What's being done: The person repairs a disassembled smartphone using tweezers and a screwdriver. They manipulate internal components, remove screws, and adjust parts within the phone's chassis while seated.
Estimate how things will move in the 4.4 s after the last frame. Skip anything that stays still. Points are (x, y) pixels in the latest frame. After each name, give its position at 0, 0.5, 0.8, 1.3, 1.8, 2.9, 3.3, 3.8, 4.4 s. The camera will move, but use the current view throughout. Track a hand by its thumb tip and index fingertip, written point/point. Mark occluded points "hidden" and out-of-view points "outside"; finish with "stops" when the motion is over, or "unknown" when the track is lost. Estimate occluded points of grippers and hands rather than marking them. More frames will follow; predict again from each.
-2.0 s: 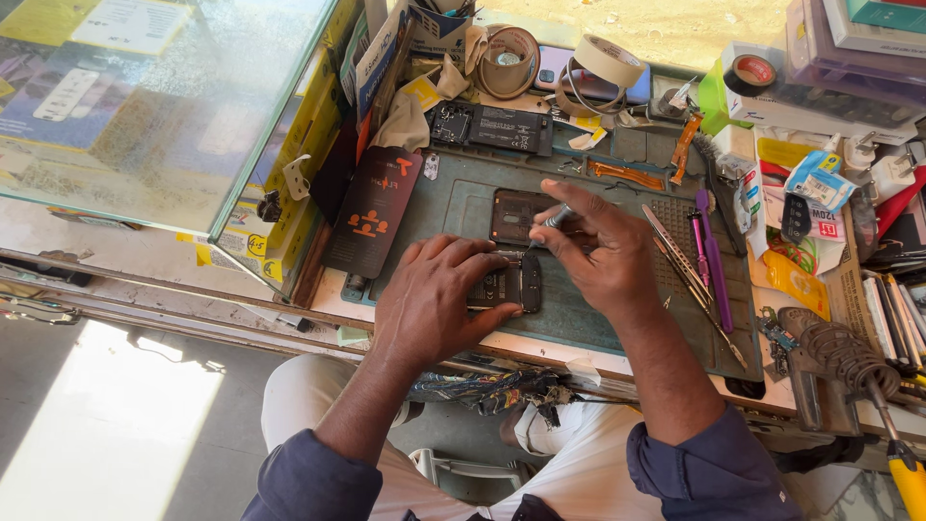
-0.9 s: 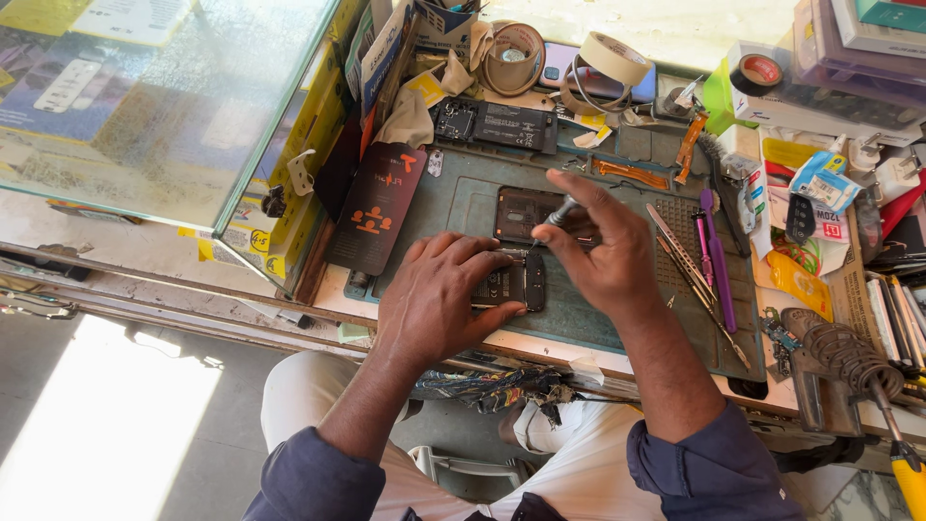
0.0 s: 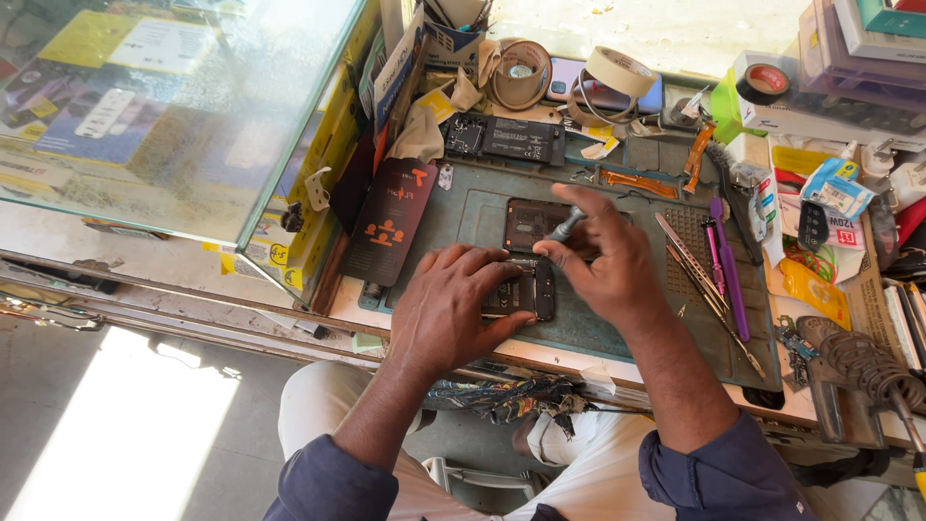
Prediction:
silver precision screwdriver: (564, 227) (560, 234) (559, 234) (565, 226) (563, 225) (563, 226) (559, 227) (564, 232) (628, 200)
left hand: (528, 320)/(514, 268) (526, 320)/(512, 267) (528, 320)/(514, 267) (526, 320)/(513, 266) (527, 309)/(495, 250) (504, 305)/(484, 256) (525, 325)/(513, 278) stops
right hand: (541, 249)/(562, 184) (552, 255)/(558, 190) (554, 257)/(560, 191) (549, 247)/(566, 182) (550, 246)/(567, 183) (549, 249)/(563, 184) (546, 252)/(559, 189) (548, 252)/(565, 191) (611, 208)/(654, 154)

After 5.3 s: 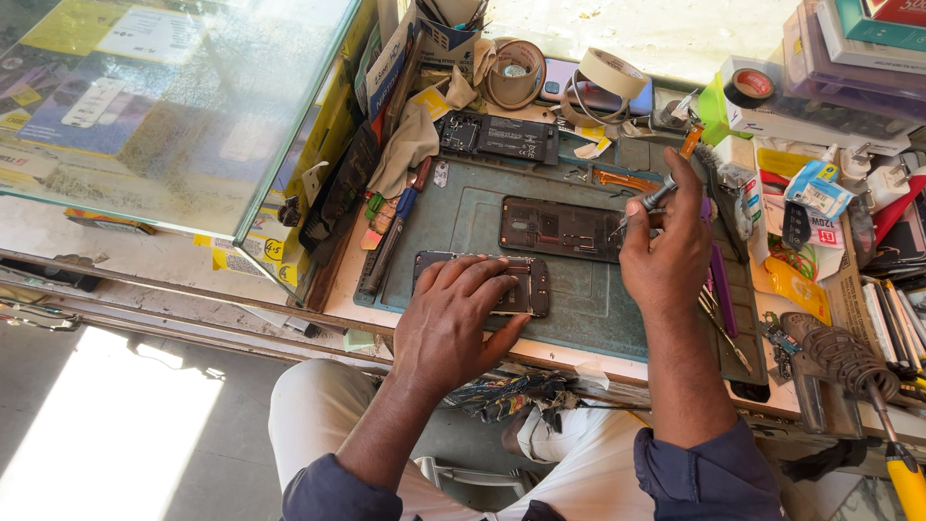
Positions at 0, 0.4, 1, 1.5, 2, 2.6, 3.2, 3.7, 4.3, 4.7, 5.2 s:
silver precision screwdriver: (650, 201) (628, 209) (562, 257) (563, 259) (561, 260) (561, 263) (563, 259) (566, 264) (562, 271) (570, 272) (561, 271)
left hand: (520, 319)/(507, 279) (519, 319)/(506, 281) (516, 311)/(505, 292) (507, 304)/(507, 295) (506, 305)/(506, 298) (501, 306)/(502, 298) (503, 305)/(506, 285) stops
right hand: (633, 205)/(673, 153) (619, 205)/(659, 153) (558, 270)/(579, 235) (557, 273)/(579, 236) (555, 278)/(575, 239) (548, 281)/(556, 235) (553, 277)/(564, 216) (549, 286)/(553, 229) (551, 292)/(543, 245) (545, 294)/(551, 242) (547, 287)/(546, 239)

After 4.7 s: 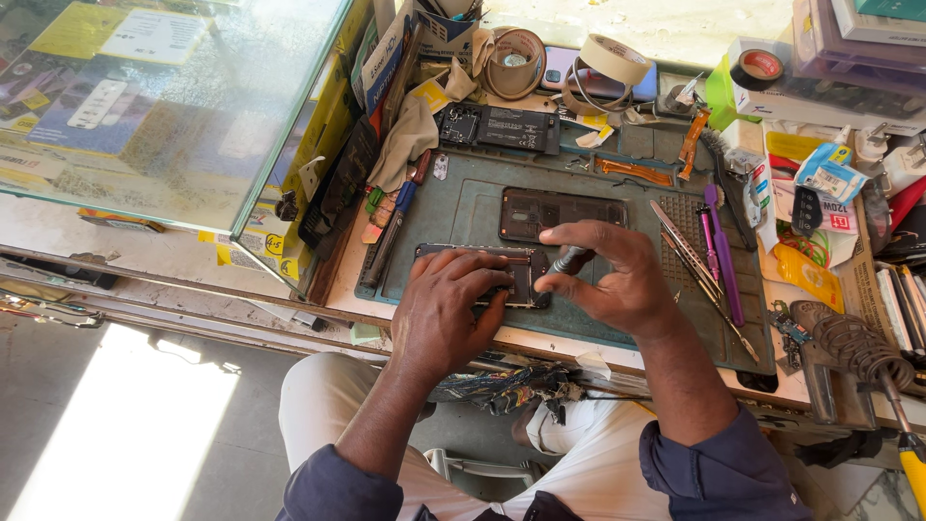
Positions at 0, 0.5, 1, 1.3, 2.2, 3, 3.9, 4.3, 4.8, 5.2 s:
silver precision screwdriver: (566, 263) (557, 262) (555, 263) (552, 266) (554, 263) (562, 264) (583, 242) (701, 191) (712, 219) (693, 225)
opened smartphone with exposed battery: (482, 275) (483, 276) (481, 275) (480, 276) (482, 277) (485, 279) (484, 280) (485, 282) (489, 288) (537, 294)
left hand: (498, 299)/(503, 283) (498, 298)/(503, 281) (499, 299)/(504, 281) (498, 299)/(503, 283) (499, 299)/(504, 283) (501, 300)/(506, 284) (501, 301)/(504, 287) (517, 314)/(507, 274) (513, 320)/(523, 260) (562, 333)/(586, 275)
right hand: (541, 286)/(546, 233) (543, 279)/(541, 230) (552, 283)/(544, 227) (552, 280)/(542, 231) (543, 288)/(539, 231) (539, 297)/(541, 237) (559, 256)/(568, 203) (684, 188)/(710, 151) (690, 229)/(722, 176) (678, 241)/(696, 193)

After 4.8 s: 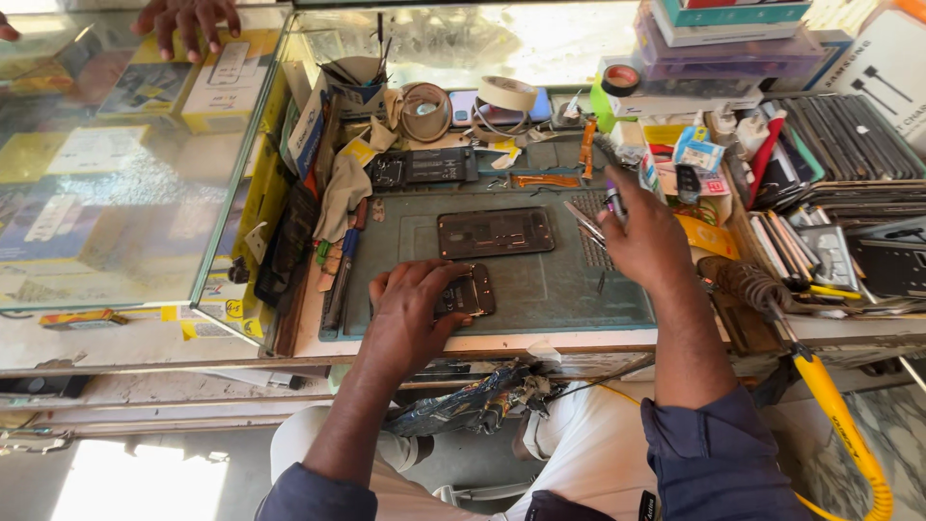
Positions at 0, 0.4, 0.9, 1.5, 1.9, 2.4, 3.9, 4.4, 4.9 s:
silver precision screwdriver: (613, 200) (604, 209) (606, 220) stops
opened smartphone with exposed battery: (438, 297) (482, 294) (493, 293) (497, 295) (496, 299) (500, 300) (501, 298) (496, 297) (497, 291)
left hand: (466, 321)/(462, 266) (512, 323)/(519, 268) (514, 325)/(515, 266) (510, 320)/(500, 273) (509, 325)/(506, 281) (511, 325)/(498, 282) (514, 326)/(502, 280) (510, 322)/(502, 276) (510, 318)/(500, 272)
right hand: (599, 212)/(610, 163) (596, 225)/(598, 182) (607, 228)/(609, 196) (608, 287)/(612, 255) (588, 305)/(594, 291) (582, 313)/(616, 251) (607, 296)/(617, 280) (529, 339)/(598, 282) (619, 280)/(626, 261)

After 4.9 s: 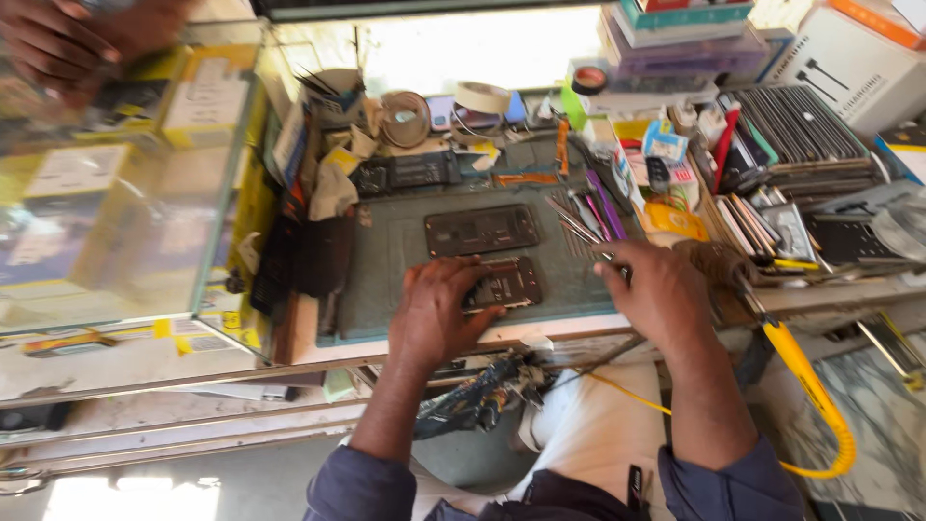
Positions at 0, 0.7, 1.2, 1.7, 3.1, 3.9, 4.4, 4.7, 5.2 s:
thin metal pry tool: (584, 237) (606, 255) (606, 326) (562, 348) (600, 327) (608, 324) (610, 322) (609, 327) (620, 325)
left hand: (498, 312)/(485, 268) (499, 313)/(490, 270) (474, 293)/(476, 265) (455, 298)/(446, 265) (464, 307)/(451, 267) (467, 305)/(452, 264) (463, 306)/(450, 266) (470, 310)/(452, 263) (468, 325)/(453, 259)
right hand: (598, 269)/(604, 250) (621, 270)/(628, 264) (578, 320)/(588, 313) (532, 341)/(526, 326) (568, 324)/(570, 315) (575, 323)/(574, 311) (579, 319)/(578, 308) (573, 321)/(571, 317) (586, 310)/(587, 305)

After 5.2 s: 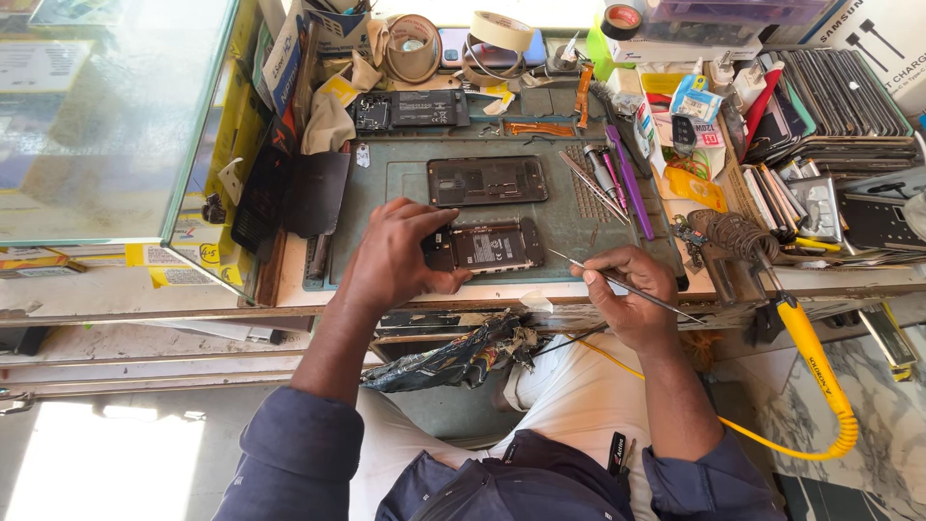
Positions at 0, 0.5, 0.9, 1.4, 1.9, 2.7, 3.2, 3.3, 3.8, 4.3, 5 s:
opened smartphone with exposed battery: (482, 247) (479, 253) (480, 255) (477, 259) (474, 265) (464, 256) (470, 256) (475, 258) (477, 268) (470, 272) (462, 265)
thin metal pry tool: (625, 287) (625, 292) (621, 306) (610, 311) (608, 312) (590, 297) (592, 301) (602, 305) (557, 314) (563, 310) (570, 304)
left hand: (464, 279)/(452, 208) (458, 284)/(455, 226) (458, 287)/(457, 228) (457, 290)/(456, 237) (456, 295)/(451, 239) (446, 284)/(444, 228) (455, 286)/(449, 231) (462, 288)/(452, 231) (472, 287)/(456, 244) (466, 292)/(445, 251) (451, 295)/(437, 245)
right hand: (588, 272)/(590, 267) (588, 283)/(584, 274) (579, 300)/(579, 294) (572, 305)/(570, 297) (570, 306)/(571, 301) (556, 298)/(556, 293) (559, 298)/(557, 298) (561, 300)/(559, 299) (546, 314)/(543, 309) (549, 302)/(541, 296) (564, 300)/(557, 298)

